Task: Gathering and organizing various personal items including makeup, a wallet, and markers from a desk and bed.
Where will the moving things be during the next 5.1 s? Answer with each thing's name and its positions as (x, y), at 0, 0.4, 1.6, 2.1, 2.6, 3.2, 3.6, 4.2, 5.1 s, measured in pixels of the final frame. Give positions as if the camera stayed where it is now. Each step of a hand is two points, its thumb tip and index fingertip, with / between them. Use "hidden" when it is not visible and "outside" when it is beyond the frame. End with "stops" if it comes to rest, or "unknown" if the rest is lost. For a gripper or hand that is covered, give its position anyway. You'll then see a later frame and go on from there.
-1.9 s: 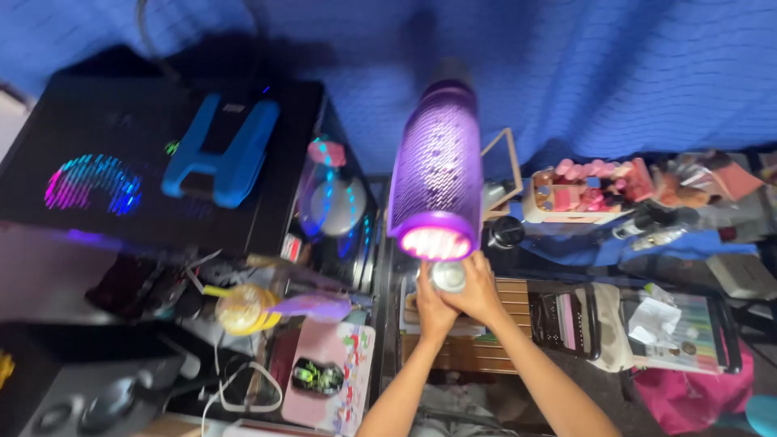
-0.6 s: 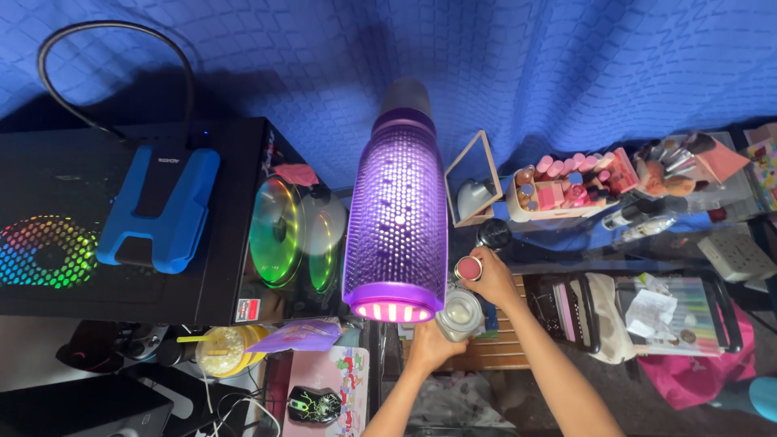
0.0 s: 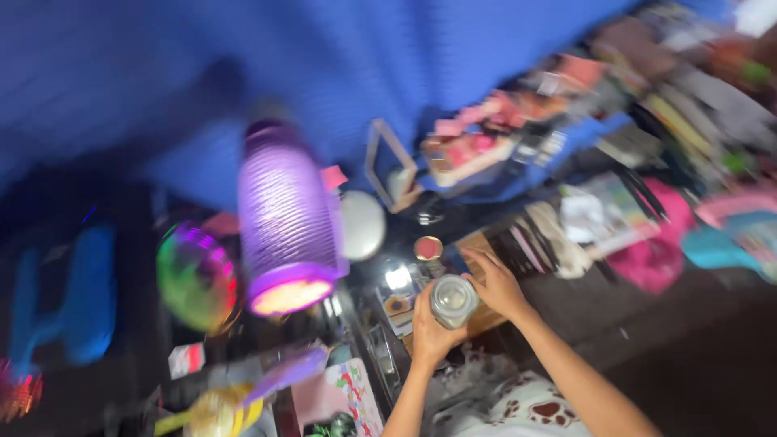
clear glass jar: (452, 300) (664, 391) outside outside outside outside stops
small red-lidded jar: (427, 248) (427, 248) (427, 248) (427, 248) (427, 248) (427, 248) (427, 248) (445, 242) (638, 362)
round black jar: (427, 211) (427, 211) (427, 211) (427, 211) (427, 211) (427, 211) (427, 211) (427, 211) (680, 337)
left hand: (465, 325)/(437, 282) (649, 424)/(651, 359) outside outside outside (735, 416)/(736, 367) outside/(681, 412) (462, 267)/(442, 234) (653, 377)/(666, 345)
right hand: (466, 274)/(463, 250) (696, 413)/(720, 389) outside outside outside outside outside (468, 234)/(453, 206) (651, 341)/(703, 336)

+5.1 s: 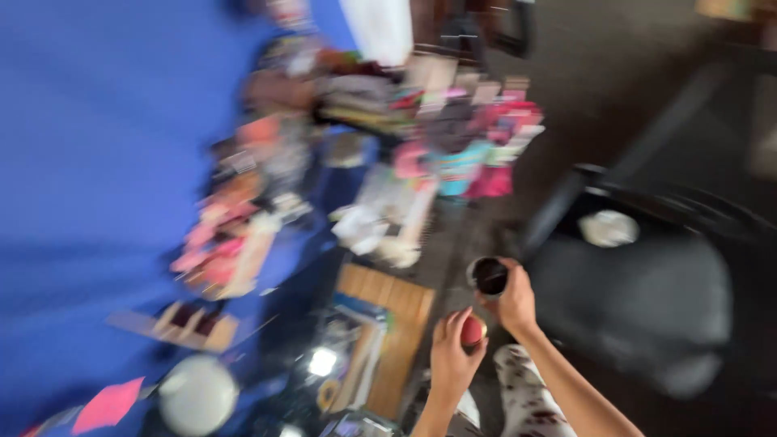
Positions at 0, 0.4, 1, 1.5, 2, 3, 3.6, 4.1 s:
small red-lidded jar: (472, 329) (639, 270) (634, 256) (631, 247) stops
round black jar: (489, 276) (658, 277) (652, 251) (658, 261) stops
pink-framed table mirror: (176, 325) (176, 325) (176, 325) (176, 325) (176, 325) (259, 349) (673, 296) (775, 299)
left hand: (483, 339)/(469, 308) (626, 280)/(644, 260) (642, 238)/(651, 229) (589, 300)/(592, 272) (383, 338)/(357, 332) (366, 391)/(347, 374) (592, 317)/(599, 316) (664, 311)/(655, 325)
right hand: (479, 293)/(503, 260) (641, 286)/(679, 265) (642, 266)/(671, 235) (608, 252)/(625, 230) (387, 316)/(370, 294) (283, 333)/(296, 343) (736, 338)/(721, 327) (761, 327)/(757, 319)

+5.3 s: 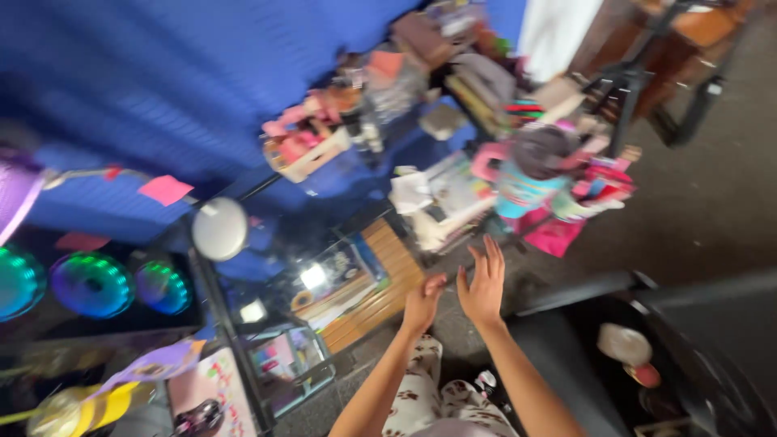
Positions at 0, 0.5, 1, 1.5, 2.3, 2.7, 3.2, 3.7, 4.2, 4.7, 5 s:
crumpled white paper: (410, 191) (410, 191) (394, 205) (360, 232) (358, 253) stops
pink tray of lipsticks: (306, 137) (306, 137) (306, 137) (306, 137) (308, 136) (294, 135) (291, 135) (289, 145) (284, 176) (456, 290) (579, 388)
pair of small cosmetic bottles: (368, 134) (368, 134) (368, 134) (368, 134) (368, 134) (372, 143) (376, 149) (379, 164) (398, 214) (562, 346) outside
left hand: (435, 285)/(445, 274) (397, 222)/(397, 214) (389, 243)/(387, 235) (335, 230)/(335, 229) (288, 169)/(283, 163) (280, 173)/(275, 166) (279, 172)/(272, 168) (278, 180)/(270, 179) (271, 203)/(268, 196) (400, 277)/(414, 264) (521, 333)/(519, 330)
right hand: (461, 266)/(469, 247) (427, 222)/(422, 199) (422, 215)/(418, 201) (374, 230)/(371, 216) (357, 143)/(377, 115) (373, 155)/(384, 146) (356, 154)/(380, 145) (362, 165)/(379, 161) (376, 221)/(393, 218) (537, 332)/(558, 320) outside

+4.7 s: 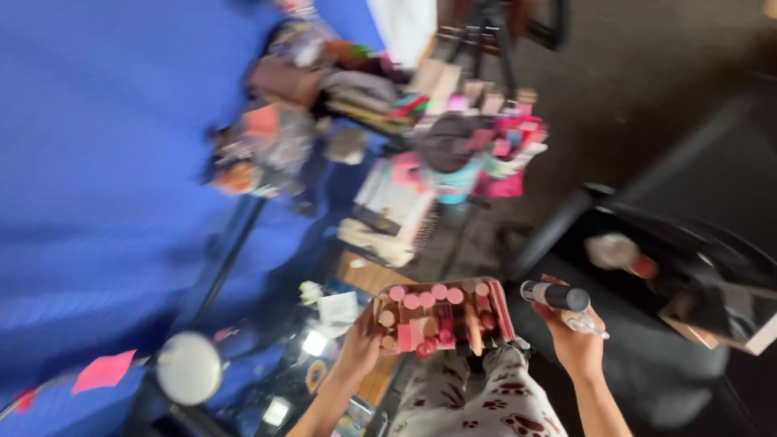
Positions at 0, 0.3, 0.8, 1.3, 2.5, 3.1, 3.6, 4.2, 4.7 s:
pink tray of lipsticks: (442, 317) (602, 336) (642, 316) (624, 293) (620, 292) (603, 296) stops
pair of small cosmetic bottles: (565, 305) (737, 359) (759, 368) (716, 325) (702, 312) (695, 327) stops
left hand: (386, 324)/(392, 301) (524, 306)/(520, 300) (576, 295)/(578, 276) (562, 278)/(558, 261) (552, 281)/(547, 268) (531, 283)/(529, 289) (437, 269)/(450, 257) (278, 189)/(247, 192) (234, 194)/(240, 183)
right hand: (536, 304)/(547, 283) (678, 349)/(701, 337) (697, 358)/(726, 359) (654, 322)/(678, 320) (636, 327)/(669, 307) (591, 366)/(602, 360) (467, 275)/(465, 270) (285, 189)/(268, 167) (283, 190)/(276, 170)

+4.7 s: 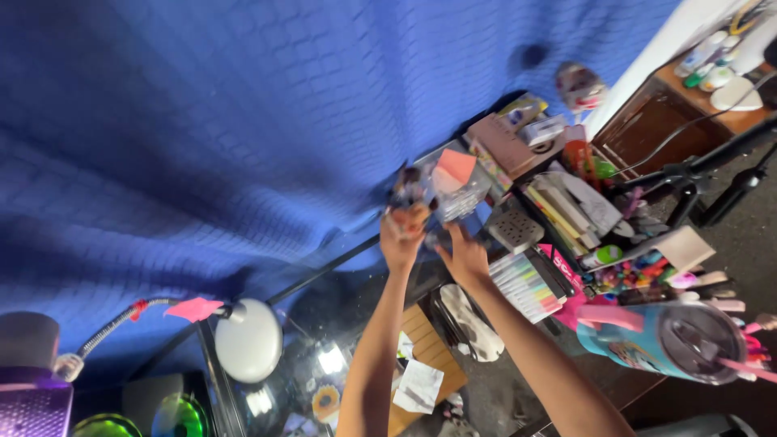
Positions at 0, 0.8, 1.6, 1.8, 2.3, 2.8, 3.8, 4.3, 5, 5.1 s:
cup of makeup brushes: (409, 206) outside outside outside outside outside outside outside outside outside
gray-capped bottle: (439, 238) outside outside outside outside outside outside outside hidden hidden
left hand: (393, 225)/(399, 214) outside outside outside outside outside outside outside outside outside
right hand: (437, 247)/(443, 226) outside outside outside outside outside outside outside outside outside

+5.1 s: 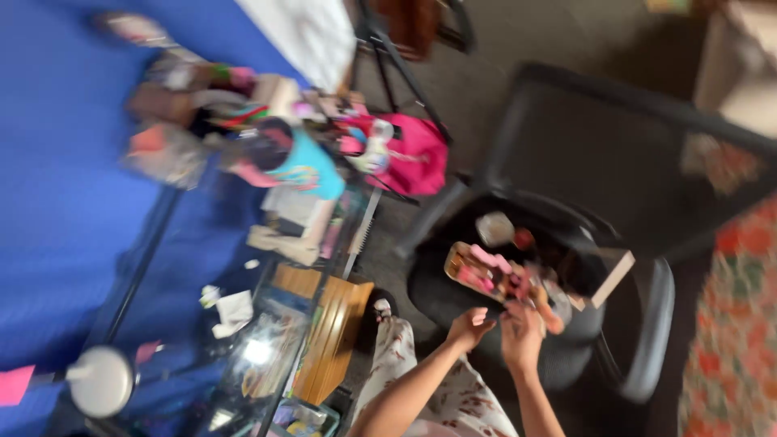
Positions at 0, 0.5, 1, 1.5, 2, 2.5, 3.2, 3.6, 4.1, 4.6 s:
orange sticky note: (147, 140) (147, 140) (147, 140) (147, 140) (147, 127) (151, 200) hidden hidden (122, 256) (148, 294)
clear plastic organizer box: (165, 154) (165, 154) (165, 154) (165, 154) (165, 154) (165, 154) (167, 148) (173, 153) (146, 221) (174, 259)
left hand: (496, 320)/(487, 308) (302, 258)/(303, 251) (211, 234)/(212, 227) (175, 183)/(179, 180) (177, 183)/(180, 179) (136, 192)/(141, 182) (145, 150)/(139, 159) (153, 156)/(148, 162) (115, 234)/(106, 244) (143, 272)/(147, 270)
right hand: (505, 312)/(508, 302) (302, 254)/(302, 244) (212, 216)/(208, 203) (165, 167)/(153, 152) (167, 166)/(159, 146) (165, 216)/(162, 212) (193, 158)/(198, 135) (194, 170)/(203, 136) (196, 237)/(192, 202) (218, 277)/(223, 239)

